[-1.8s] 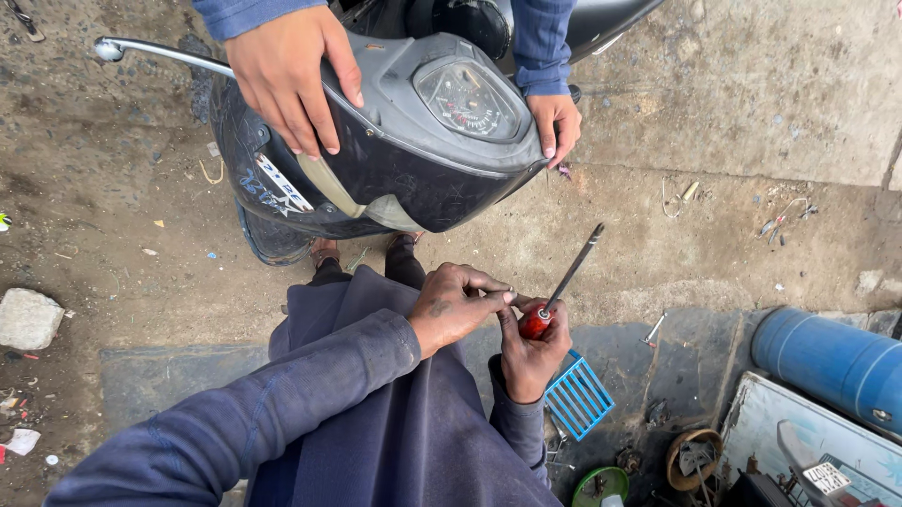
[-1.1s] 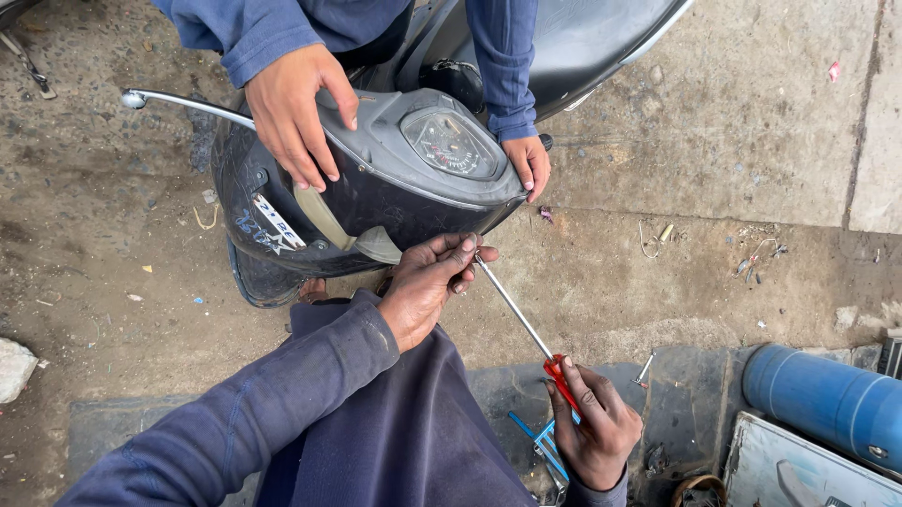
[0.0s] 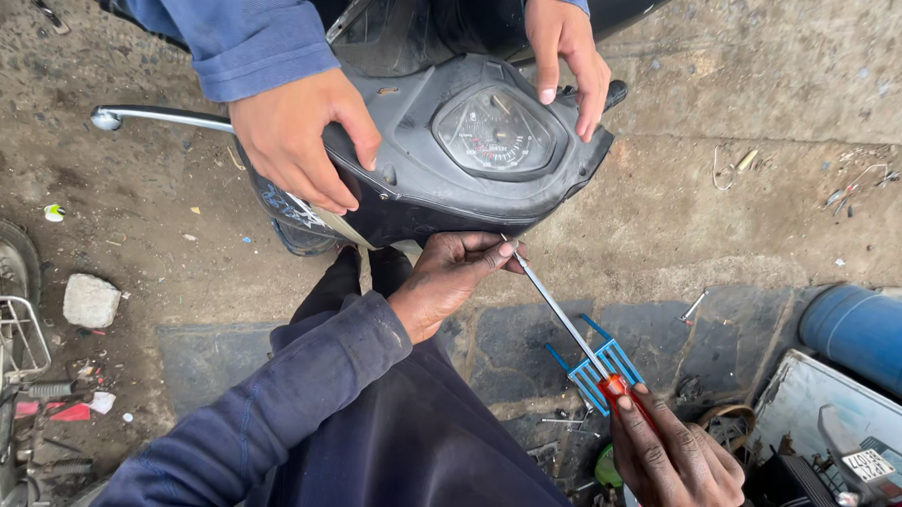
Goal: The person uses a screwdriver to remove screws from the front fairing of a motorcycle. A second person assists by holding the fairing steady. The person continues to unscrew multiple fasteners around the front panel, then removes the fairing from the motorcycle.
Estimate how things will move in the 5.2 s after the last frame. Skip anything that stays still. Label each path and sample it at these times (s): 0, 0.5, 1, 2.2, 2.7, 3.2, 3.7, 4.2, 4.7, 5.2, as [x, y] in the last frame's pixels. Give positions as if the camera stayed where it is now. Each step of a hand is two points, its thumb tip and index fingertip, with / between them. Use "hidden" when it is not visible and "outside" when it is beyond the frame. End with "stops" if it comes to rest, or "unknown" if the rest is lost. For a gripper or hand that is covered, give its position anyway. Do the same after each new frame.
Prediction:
red-handled screwdriver: [605, 376] [587, 391] [557, 408] [582, 494] outside outside [543, 451] outside [539, 463] [538, 457]
small metal screw: [505, 239] [491, 237] [491, 237] [498, 299] [491, 319] [496, 317] [493, 261] [485, 354] [488, 308] [486, 298]
left hand: [510, 254]/[523, 256] [498, 248]/[513, 256] [494, 249]/[510, 260] [462, 225]/[456, 218] [460, 224]/[452, 223] [483, 289]/[503, 308] [507, 285]/[518, 320] [505, 287]/[512, 327] [521, 318]/[510, 358] [515, 302]/[501, 339]
right hand: [623, 421]/[625, 394] [608, 449]/[607, 416] [568, 471]/[572, 434] outside/[575, 500] outside/[580, 506] outside outside outside outside outside/[532, 504]

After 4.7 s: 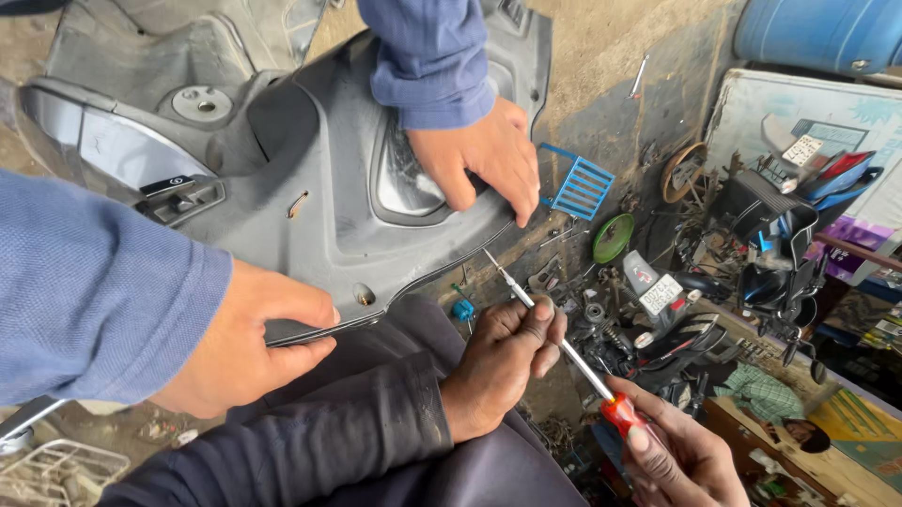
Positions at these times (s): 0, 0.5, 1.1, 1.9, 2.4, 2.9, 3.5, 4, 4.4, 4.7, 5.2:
red-handled screwdriver: [609, 397] [606, 395] [608, 412] [617, 421] [606, 363] [564, 315] [537, 284] [535, 275] [539, 272] [523, 266] [549, 338]
small metal screw: [492, 259] [487, 253] [502, 254] [505, 266] [488, 232] [467, 204] [450, 191] [450, 180] [451, 180] [443, 176] [464, 210]
left hand: [550, 303]/[558, 344] [537, 288]/[543, 331] [538, 278]/[541, 320] [532, 278]/[535, 313] [523, 253]/[518, 258] [490, 243]/[492, 220] [473, 218]/[472, 203] [473, 205]/[476, 197] [475, 198]/[474, 197] [460, 208]/[458, 190] [483, 249]/[476, 231]
right hand: [630, 430]/[618, 396] [632, 427]/[607, 411] [619, 445]/[621, 402] [638, 445]/[661, 393] [588, 470]/[591, 433] outside [429, 324]/[462, 288] [424, 355]/[410, 306] [454, 349]/[417, 325] [409, 334]/[409, 302] [566, 401]/[612, 354]

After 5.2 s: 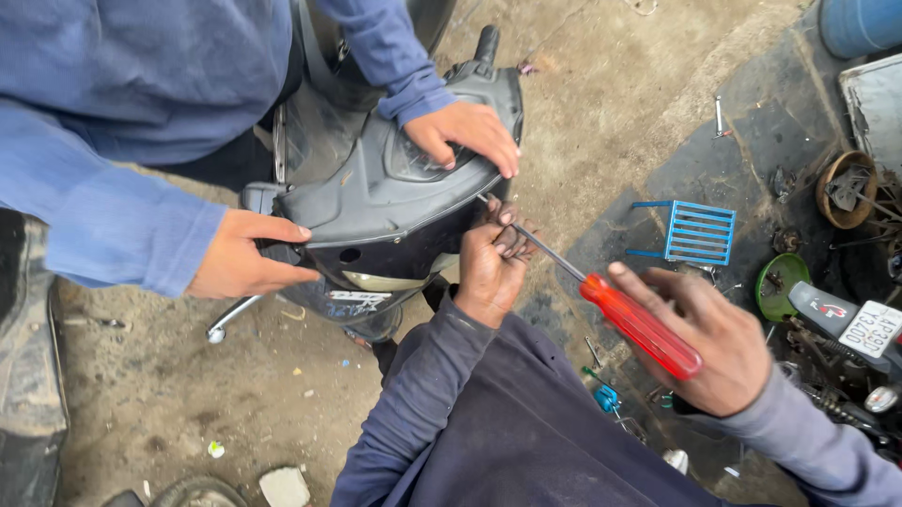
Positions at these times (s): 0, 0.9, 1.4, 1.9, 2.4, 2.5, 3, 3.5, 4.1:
red-handled screwdriver: [585, 280] [631, 295] [648, 371] [643, 306] [663, 351] [652, 343] [645, 325] [649, 315] [643, 320]
small metal screw: [482, 197] [490, 218] [495, 275] [493, 227] [506, 256] [505, 255] [504, 232] [517, 244] [516, 249]
left hand: [511, 227]/[497, 211] [376, 193]/[315, 171] [416, 246]/[321, 184] [408, 238]/[325, 181] [393, 227]/[331, 185] [393, 230]/[329, 188] [502, 223]/[548, 223] [517, 219]/[530, 251] [514, 223]/[528, 255]
right hand: [624, 341]/[631, 261] [686, 323]/[628, 302] [673, 420]/[659, 375] [664, 344]/[677, 299] [689, 402]/[663, 353] [681, 392]/[648, 347] [643, 340]/[647, 316] [777, 397]/[703, 354] [680, 384]/[678, 350]

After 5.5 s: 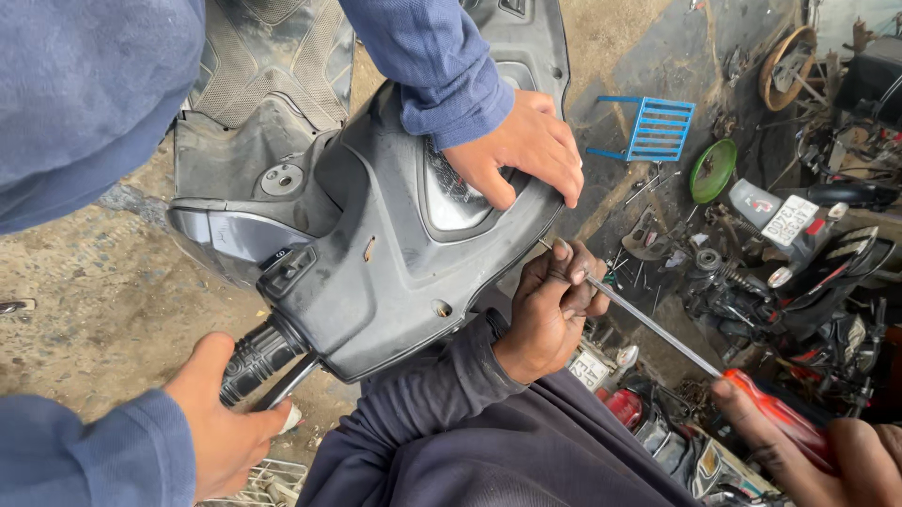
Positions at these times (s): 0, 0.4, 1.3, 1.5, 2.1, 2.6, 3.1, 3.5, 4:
red-handled screwdriver: [722, 376] [716, 374] [734, 350] [724, 354] [714, 370] [711, 362] [703, 362] [720, 366] [724, 347]
small metal screw: [544, 244] [548, 239] [561, 227] [551, 225] [552, 231] [547, 229] [543, 223] [551, 236] [546, 231]
left hand: [558, 245]/[572, 274] [617, 290]/[630, 315] [598, 255]/[611, 286] [591, 258]/[589, 271] [582, 254]/[582, 269] [572, 246]/[577, 270] [569, 237]/[570, 256] [577, 252]/[595, 267] [603, 268]/[605, 287]
right hand: [779, 412]/[728, 382] [758, 422]/[765, 369] [794, 378]/[782, 335] [803, 423]/[774, 373] [761, 401]/[738, 360] [789, 408]/[715, 373] [739, 433]/[759, 357] [764, 416]/[727, 371] [790, 412]/[768, 361]

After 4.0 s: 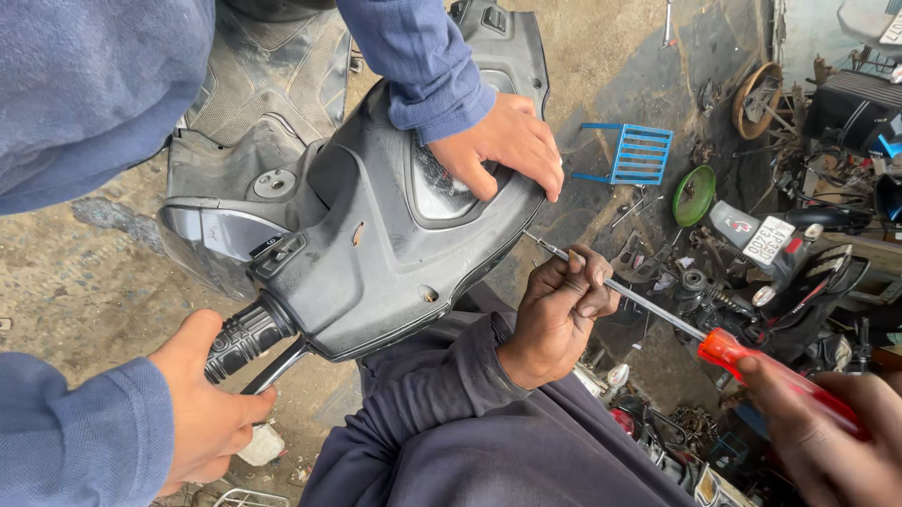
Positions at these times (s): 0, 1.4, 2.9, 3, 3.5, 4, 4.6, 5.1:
red-handled screwdriver: [705, 338] [715, 393] [731, 392] [741, 404] [733, 397] [716, 379] [721, 353] [738, 349]
small metal screw: [531, 235] [563, 273] [580, 287] [583, 293] [582, 284] [563, 260] [570, 245] [582, 243]
left hand: [585, 264]/[588, 282] [573, 272]/[600, 293] [576, 273]/[599, 292] [590, 283]/[615, 301] [579, 266]/[597, 296] [565, 256]/[582, 283] [564, 244]/[581, 261] [564, 239]/[584, 258]
right hand: [773, 404]/[748, 353] [745, 437]/[740, 403] [769, 430]/[791, 406] [775, 438]/[788, 416] [771, 424]/[799, 393] [779, 416]/[762, 383] [769, 392]/[776, 361] [798, 414]/[790, 354]

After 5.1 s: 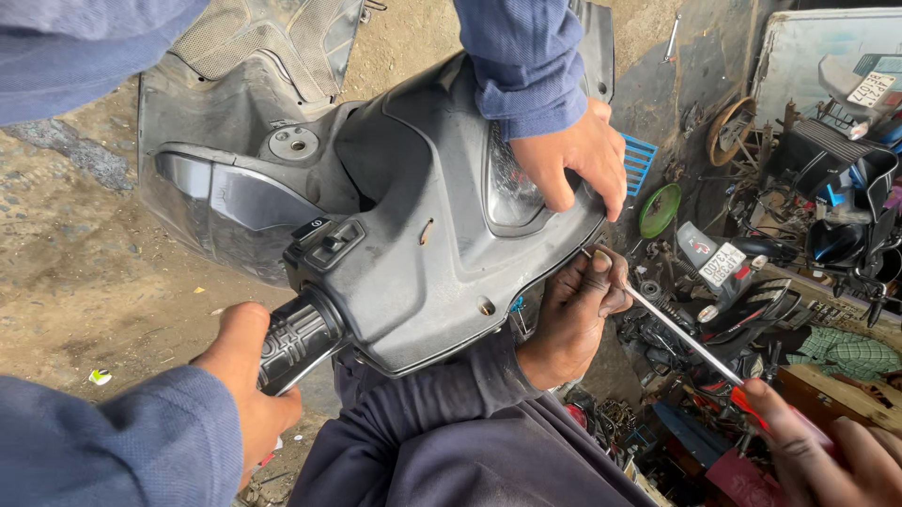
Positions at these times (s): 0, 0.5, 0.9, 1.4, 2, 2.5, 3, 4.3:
red-handled screwdriver: [738, 383] [725, 386] [729, 348] [759, 417] [712, 352] [719, 377] [723, 409] [563, 359]
small metal screw: [586, 252] [585, 242] [570, 226] [694, 361] [663, 326] [682, 346] [709, 370] hidden
left hand: [602, 256]/[617, 279] [598, 250]/[617, 276] [580, 233]/[592, 242] [574, 293]/[565, 270] [555, 232]/[568, 222] [556, 235]/[561, 234] [559, 238]/[568, 236] [513, 348]/[538, 353]
right hand: [766, 442]/[767, 388] [770, 460]/[775, 393] [785, 444]/[762, 399] outside [804, 418]/[776, 388] [807, 454]/[784, 411] [804, 457]/[775, 441] [534, 340]/[550, 337]

